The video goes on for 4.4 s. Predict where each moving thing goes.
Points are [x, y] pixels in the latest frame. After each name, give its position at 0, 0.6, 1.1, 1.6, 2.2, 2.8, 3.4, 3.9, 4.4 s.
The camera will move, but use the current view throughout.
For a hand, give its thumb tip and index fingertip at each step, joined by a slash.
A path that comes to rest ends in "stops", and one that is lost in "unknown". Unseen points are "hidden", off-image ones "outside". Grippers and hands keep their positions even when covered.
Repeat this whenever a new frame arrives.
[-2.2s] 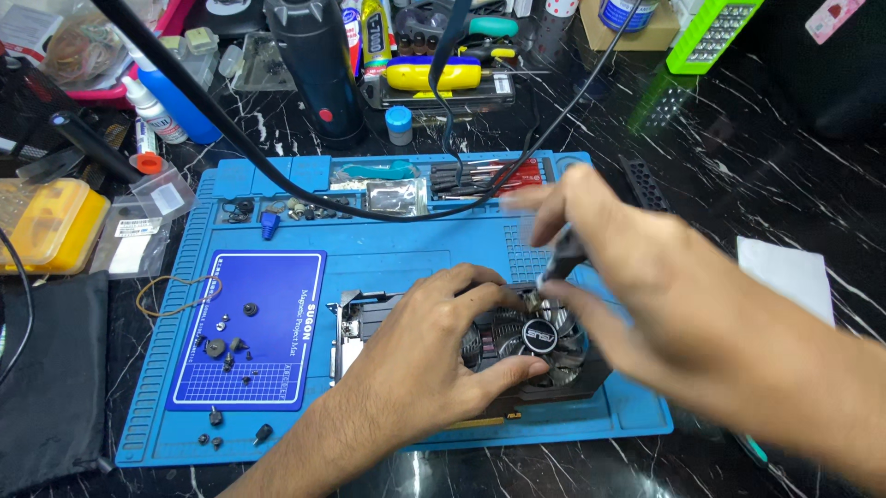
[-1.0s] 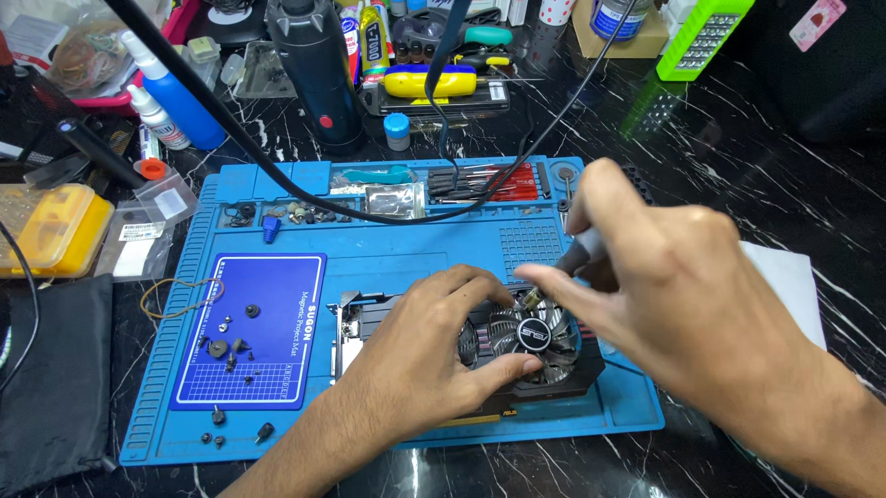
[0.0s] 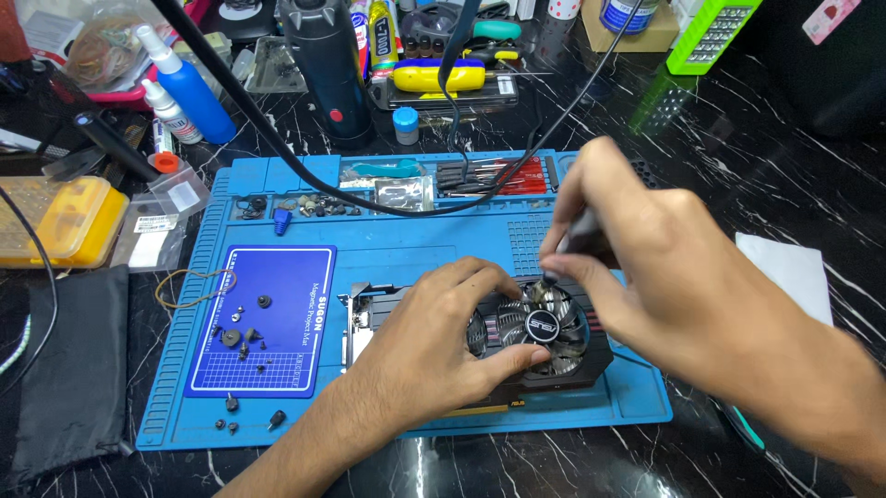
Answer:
grey and black precision screwdriver: [577, 237] [583, 242] [656, 278] [673, 292] [633, 339] [627, 336] [638, 329] [771, 299] [734, 325]
left hand: [546, 358]/[520, 296] [545, 358]/[519, 295] [548, 327]/[519, 273] [517, 295]/[521, 288] [451, 247]/[464, 237] [455, 254]/[473, 244] [471, 264]/[493, 259] [548, 354]/[554, 321] [549, 365]/[555, 342]
right hand: [554, 268]/[565, 226] [562, 276]/[573, 236] [644, 303]/[730, 259] [645, 305]/[761, 285] [619, 343]/[731, 379] [613, 334]/[715, 380] [638, 337]/[718, 366] [812, 276]/[754, 282] [698, 326]/[693, 319]

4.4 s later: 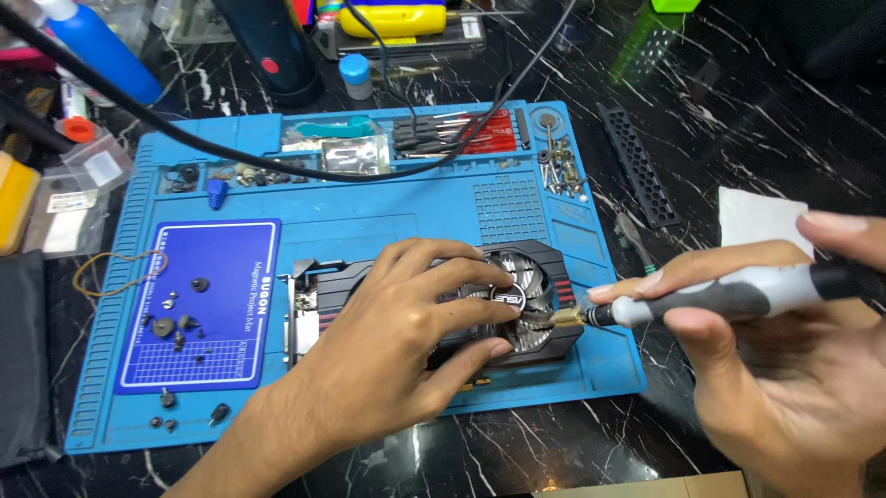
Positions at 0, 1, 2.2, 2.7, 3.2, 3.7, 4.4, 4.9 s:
grey and black precision screwdriver: [713, 299] [693, 285] [645, 263] [629, 275] [625, 243] [616, 245] stops
right hand: [671, 301]/[667, 292] [653, 289]/[684, 275] [614, 290]/[686, 274] [584, 303]/[613, 280] [546, 277]/[627, 230] [562, 271]/[624, 242] [563, 277]/[612, 229] [556, 281]/[618, 220]

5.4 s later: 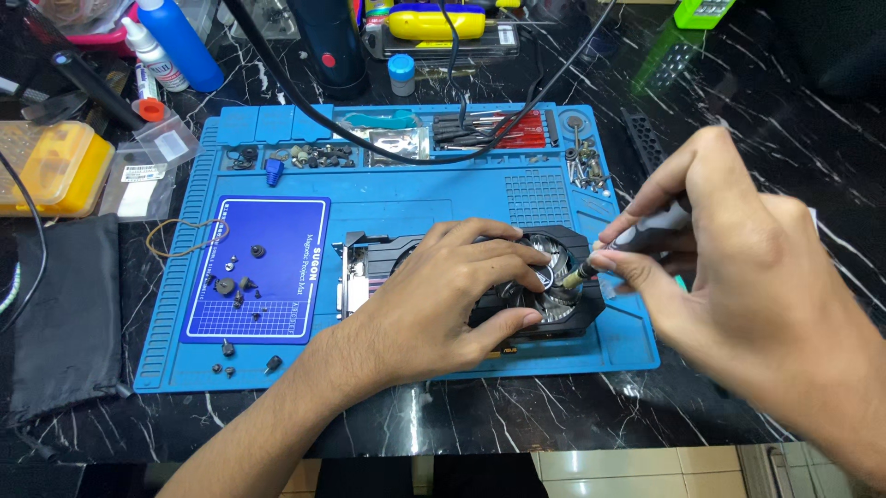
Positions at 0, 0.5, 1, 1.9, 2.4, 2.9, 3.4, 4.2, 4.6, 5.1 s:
grey and black precision screwdriver: [645, 234] [646, 240] [731, 327] [647, 364] [673, 398] [669, 393] [655, 381] [738, 235] [654, 219] [641, 223]
left hand: [536, 325]/[537, 296] [537, 324]/[539, 295] [550, 341]/[549, 314] [497, 389]/[522, 377] [483, 363]/[497, 347] [493, 371]/[505, 359] [500, 385]/[518, 365] [539, 349]/[547, 263] [535, 340]/[539, 262] [526, 339]/[536, 257]
right hand: [605, 260]/[646, 213] [603, 263]/[646, 214] [672, 293]/[760, 308] [611, 354]/[698, 351] [657, 401]/[772, 411] [659, 396]/[761, 406] [660, 391]/[737, 385] [731, 226]/[751, 160] [620, 234]/[670, 152] [601, 243]/[647, 159]

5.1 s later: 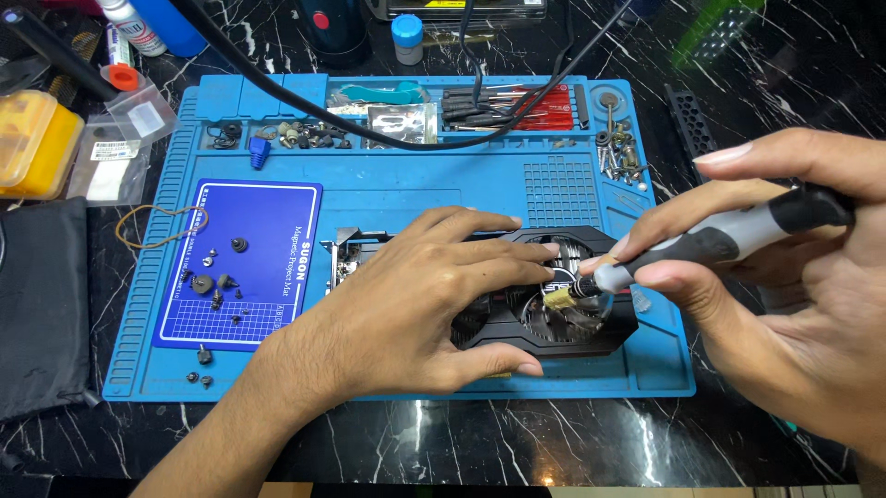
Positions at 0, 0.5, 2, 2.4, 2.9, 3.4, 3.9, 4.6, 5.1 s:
grey and black precision screwdriver: [699, 245] [667, 241] [601, 259] [608, 245] [607, 255] [608, 278] [615, 269] [608, 272] [605, 270]
right hand: [643, 267]/[714, 159] [614, 275]/[683, 164] [562, 289]/[611, 236] [557, 283]/[627, 227] [563, 290]/[609, 233] [547, 306]/[619, 251] [547, 289]/[633, 245] [544, 298]/[622, 243] [566, 309]/[607, 261]

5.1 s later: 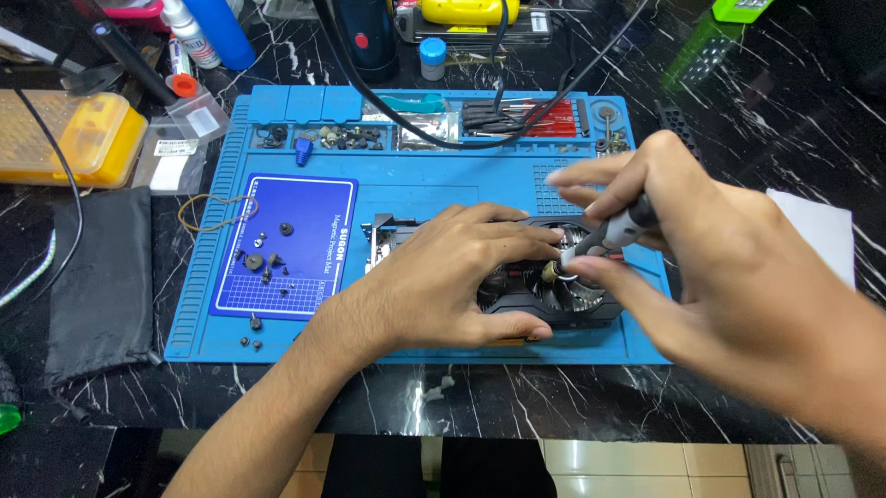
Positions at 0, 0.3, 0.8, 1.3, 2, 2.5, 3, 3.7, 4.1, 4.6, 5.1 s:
left hand: [547, 341]/[560, 256] [547, 341]/[557, 256] [546, 339]/[558, 257] [548, 339]/[559, 255] [551, 340]/[563, 254] [549, 337]/[564, 255] [548, 337]/[559, 256] [550, 345]/[557, 262] [506, 369]/[495, 275] [427, 309]/[354, 220] [390, 275]/[369, 246]
right hand: [575, 271]/[607, 228] [561, 260]/[612, 219] [588, 259]/[609, 219] [596, 267]/[615, 234] [584, 271]/[624, 230] [575, 259]/[623, 220] [629, 252]/[687, 179] [728, 299]/[836, 250] [659, 389]/[702, 365] [615, 406]/[626, 384] [613, 302]/[619, 272]

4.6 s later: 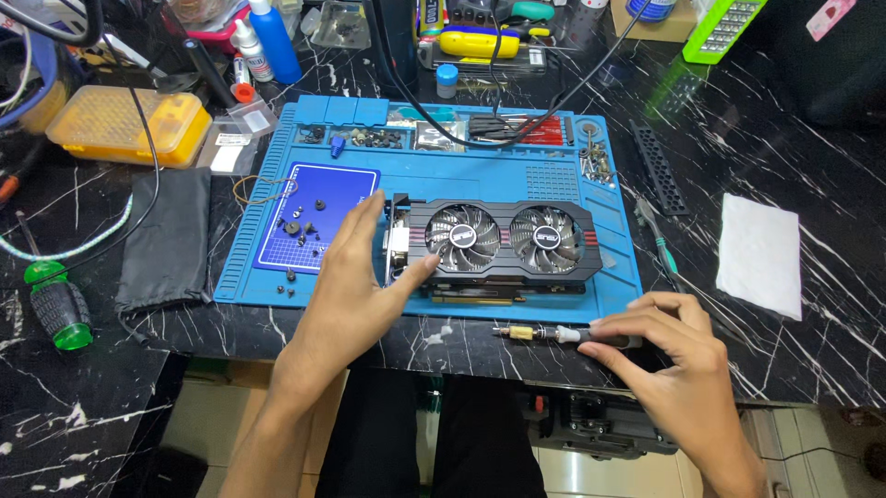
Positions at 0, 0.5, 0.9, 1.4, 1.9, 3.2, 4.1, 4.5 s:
grey and black precision screwdriver: [574, 336] [559, 368] [559, 368] [559, 368] [559, 368] [559, 368] [559, 368] hidden
ASUS dual-fan graphics card: [496, 245] [495, 244] [500, 243] [480, 226] [459, 286] [489, 303] [492, 306] [476, 336]
left hand: [433, 258]/[379, 190] [405, 232]/[388, 217] [395, 239]/[381, 213] [386, 295]/[294, 233] [349, 330]/[268, 316] [375, 312]/[286, 275] [332, 334]/[318, 311] [336, 363]/[230, 373]
right hand: [584, 350]/[593, 330] [585, 268]/[594, 250] [592, 262]/[602, 241] [597, 259]/[624, 215] [572, 288]/[579, 216] [516, 378]/[697, 269] [573, 351]/[650, 242] [565, 411]/[646, 250]

